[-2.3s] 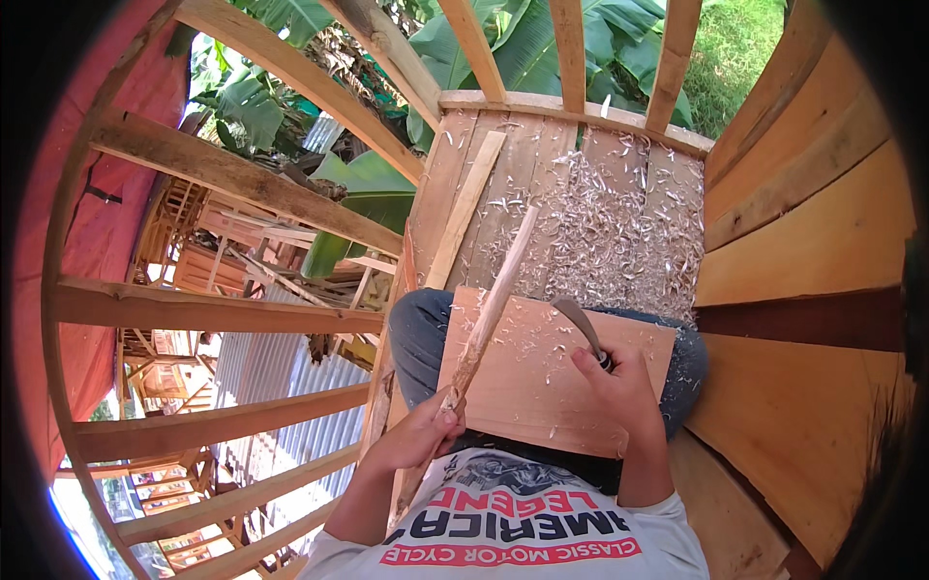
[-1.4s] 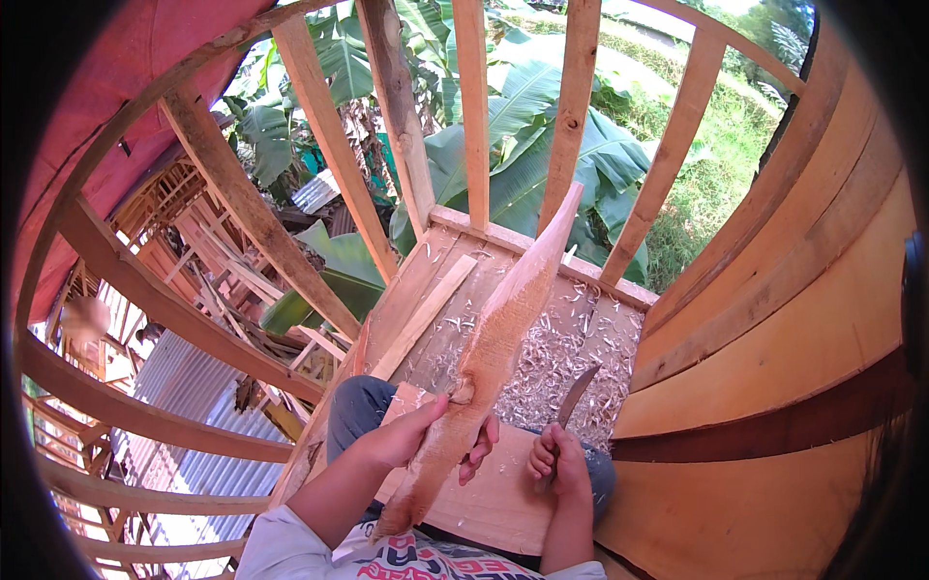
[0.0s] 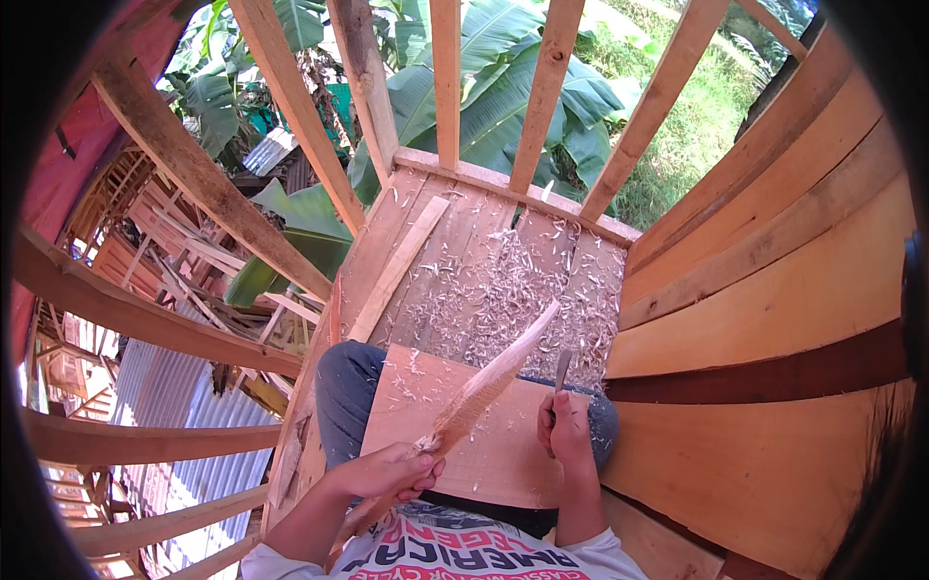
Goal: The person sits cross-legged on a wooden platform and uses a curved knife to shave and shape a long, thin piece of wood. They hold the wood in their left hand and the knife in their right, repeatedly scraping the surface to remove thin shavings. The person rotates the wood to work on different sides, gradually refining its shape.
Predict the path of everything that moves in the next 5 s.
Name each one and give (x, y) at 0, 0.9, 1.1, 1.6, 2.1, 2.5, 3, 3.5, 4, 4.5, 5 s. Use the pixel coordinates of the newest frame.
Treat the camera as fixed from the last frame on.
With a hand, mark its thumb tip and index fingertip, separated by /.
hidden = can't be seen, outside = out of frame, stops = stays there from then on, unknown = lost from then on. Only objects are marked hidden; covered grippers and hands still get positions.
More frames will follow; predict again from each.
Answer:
tapered carved wood piece: (459, 415) (361, 374) (377, 387) (409, 488) (413, 499) (407, 496) (411, 497) (410, 494) (408, 497) (407, 503) (419, 486)
curved knife: (560, 380) (488, 420) (492, 420) (461, 443) (470, 452) (478, 453) (491, 450) (476, 464) (600, 397) (609, 401) (504, 434)
left hand: (432, 457)/(433, 478) (337, 421)/(354, 441) (344, 428)/(357, 449) (371, 510)/(378, 532) (374, 520)/(387, 533) (374, 517)/(378, 536) (382, 522)/(386, 538) (384, 517)/(385, 534) (384, 521)/(389, 530) (377, 522)/(383, 534) (380, 505)/(384, 527)
right hand: (559, 390)/(547, 425) (486, 432)/(500, 444) (485, 433)/(498, 443) (464, 453)/(490, 469) (476, 451)/(512, 467) (488, 457)/(521, 471) (490, 459)/(523, 469) (490, 468)/(518, 486) (580, 409)/(598, 437) (590, 410)/(609, 441) (503, 442)/(536, 455)

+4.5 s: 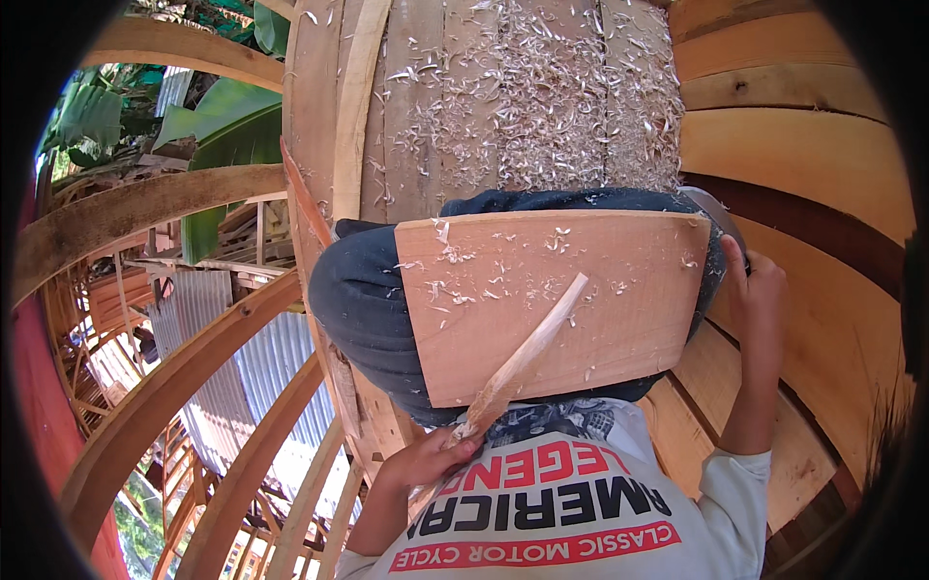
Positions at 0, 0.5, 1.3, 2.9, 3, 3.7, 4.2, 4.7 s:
tapered carved wood piece: (493, 396) (502, 376) (510, 396) (519, 340) (517, 341) (500, 359) (503, 333) (494, 339)
curved knife: (723, 222) (596, 286) (605, 268) (628, 289) (622, 301) (615, 256) (604, 319) (608, 288)
left hand: (473, 443)/(481, 439) (470, 426)/(482, 442) (493, 451)/(483, 432) (498, 438)/(460, 404) (494, 438)/(460, 405) (487, 454)/(447, 419) (477, 440)/(444, 400) (486, 449)/(438, 415)
right hand: (705, 238)/(724, 275) (603, 304)/(643, 306) (605, 295)/(620, 304) (636, 317)/(656, 300) (629, 332)/(651, 311) (626, 267)/(661, 262) (598, 348)/(642, 323) (600, 316)/(658, 287)

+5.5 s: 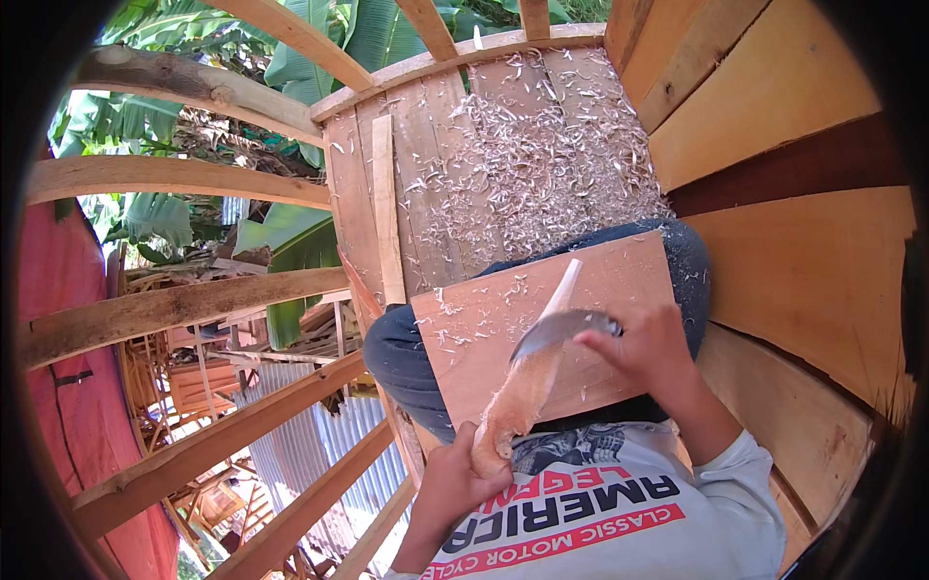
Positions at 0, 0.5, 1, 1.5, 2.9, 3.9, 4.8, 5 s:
tapered carved wood piece: (520, 394) (512, 392) (510, 428) (520, 430) (537, 430) (538, 422) (534, 428) (542, 435)
curved knife: (576, 323) (567, 335) (545, 376) (589, 294) (582, 361) (587, 328) (598, 322) (626, 279)
left hand: (514, 471)/(490, 439) (505, 462)/(484, 433) (502, 485)/(492, 457) (509, 486)/(499, 458) (512, 488)/(496, 453) (518, 485)/(498, 452) (519, 488)/(516, 456) (518, 498)/(516, 458)
right hand: (584, 328)/(625, 317) (572, 348)/(610, 338) (551, 388)/(596, 384) (585, 319)/(635, 321) (582, 370)/(629, 355) (586, 340)/(637, 328) (592, 338)/(646, 324) (623, 298)/(674, 298)

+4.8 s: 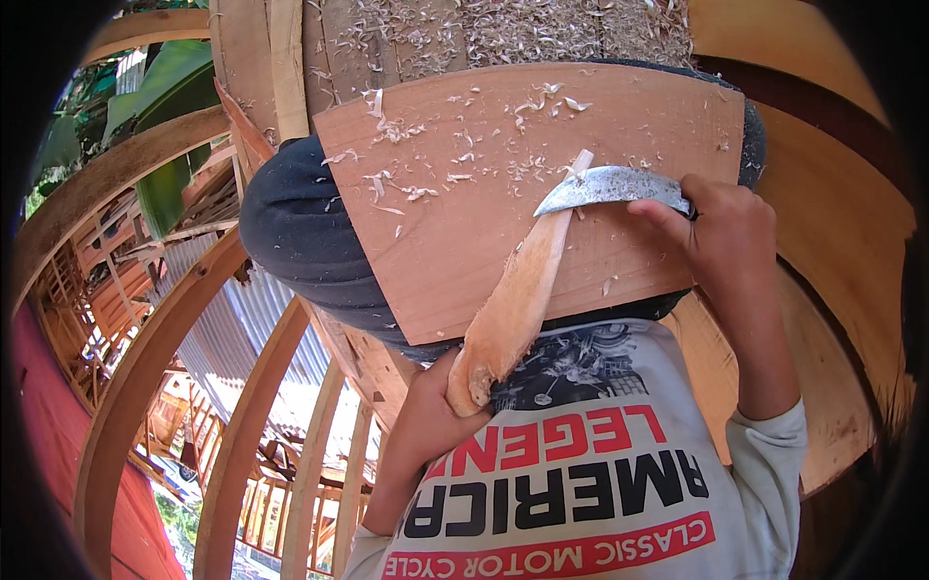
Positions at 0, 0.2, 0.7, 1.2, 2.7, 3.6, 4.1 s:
tapered carved wood piece: (509, 316) (517, 325) (513, 326) (472, 293) (756, 165) (595, 211) (491, 277)
curved knife: (629, 184) (677, 138) (659, 190) (615, 181) (865, 122) (806, 141) (617, 178)
left hand: (495, 403)/(486, 357) (492, 412)/(483, 356) (497, 418)/(490, 362) (474, 415)/(462, 338) (722, 266)/(699, 227) (573, 301)/(544, 299) (499, 355)/(491, 350)
right hand: (628, 208)/(688, 205) (680, 165)/(727, 186) (663, 218)/(710, 238) (628, 216)/(646, 218) (797, 187)/(741, 173) (762, 194)/(716, 164) (648, 211)/(633, 241)

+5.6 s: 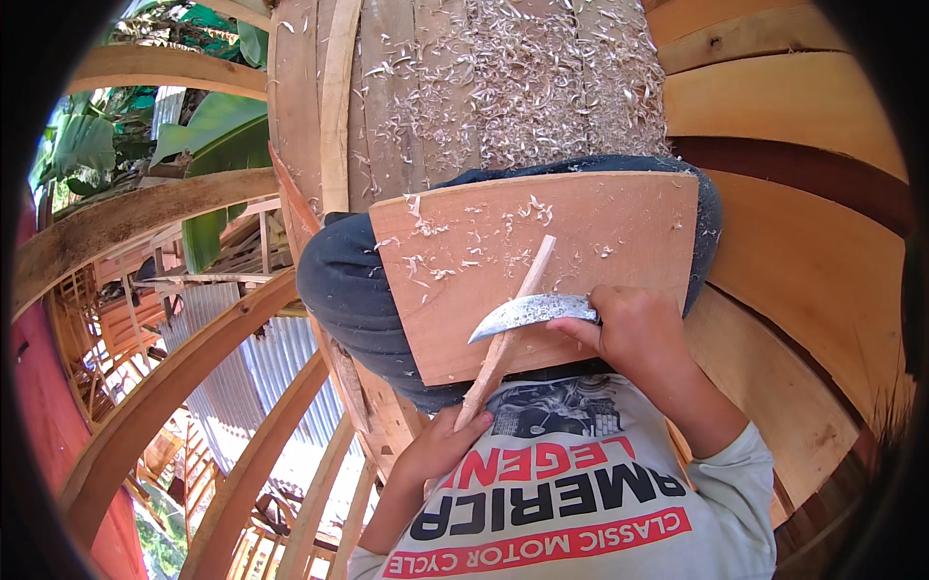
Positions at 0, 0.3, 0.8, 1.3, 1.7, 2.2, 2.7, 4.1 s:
curved knife: (547, 307) (574, 257) (563, 309) (550, 326) (553, 314) (578, 263) (685, 175) (690, 178)
left hand: (489, 413)/(490, 422) (493, 417)/(487, 419) (492, 430)/(460, 411) (484, 425)/(442, 396) (483, 417)/(451, 397) (483, 419)/(453, 399) (480, 427)/(452, 406) (479, 431)/(459, 406)
right hand: (560, 325)/(603, 315) (591, 261)/(638, 259) (581, 338)/(607, 339) (569, 345)/(603, 344) (568, 330)/(609, 327) (586, 285)/(629, 282) (669, 202)/(703, 233) (679, 213)/(704, 244)

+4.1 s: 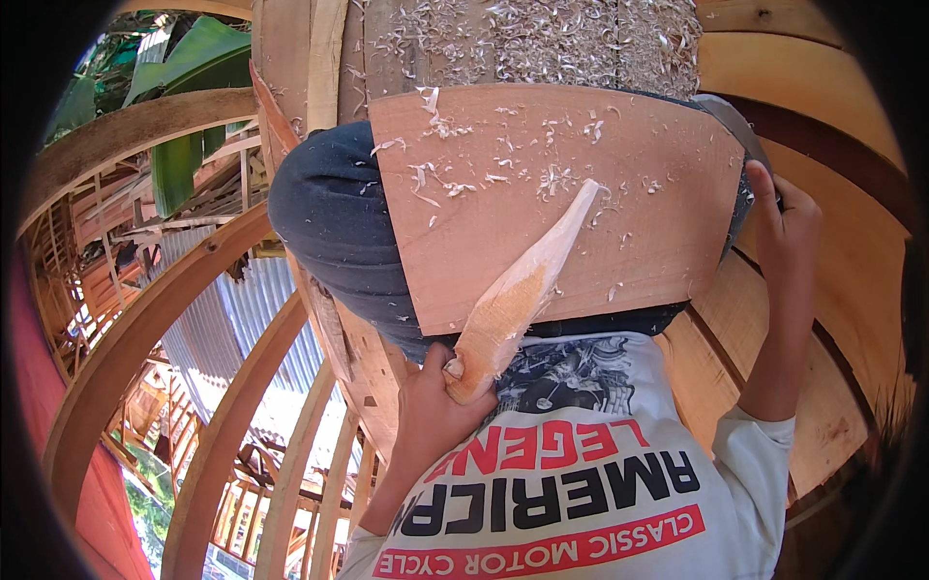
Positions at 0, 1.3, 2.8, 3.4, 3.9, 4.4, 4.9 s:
tapered carved wood piece: (508, 307) (521, 317) (508, 336) (519, 330) (500, 332) (521, 333) (518, 323)
curved knife: (743, 135) (740, 137) (592, 288) (695, 216) (590, 279) (793, 163) (625, 243)
left hand: (480, 387)/(458, 357) (495, 395)/(478, 355) (484, 410)/(491, 355) (481, 413)/(493, 363) (471, 410)/(483, 380) (477, 415)/(492, 368) (477, 405)/(494, 370)
right hand: (732, 168)/(747, 207) (728, 167)/(746, 206) (601, 310)/(655, 302) (691, 240)/(723, 261) (597, 296)/(650, 284) (768, 181)/(771, 220) (636, 263)/(682, 273)

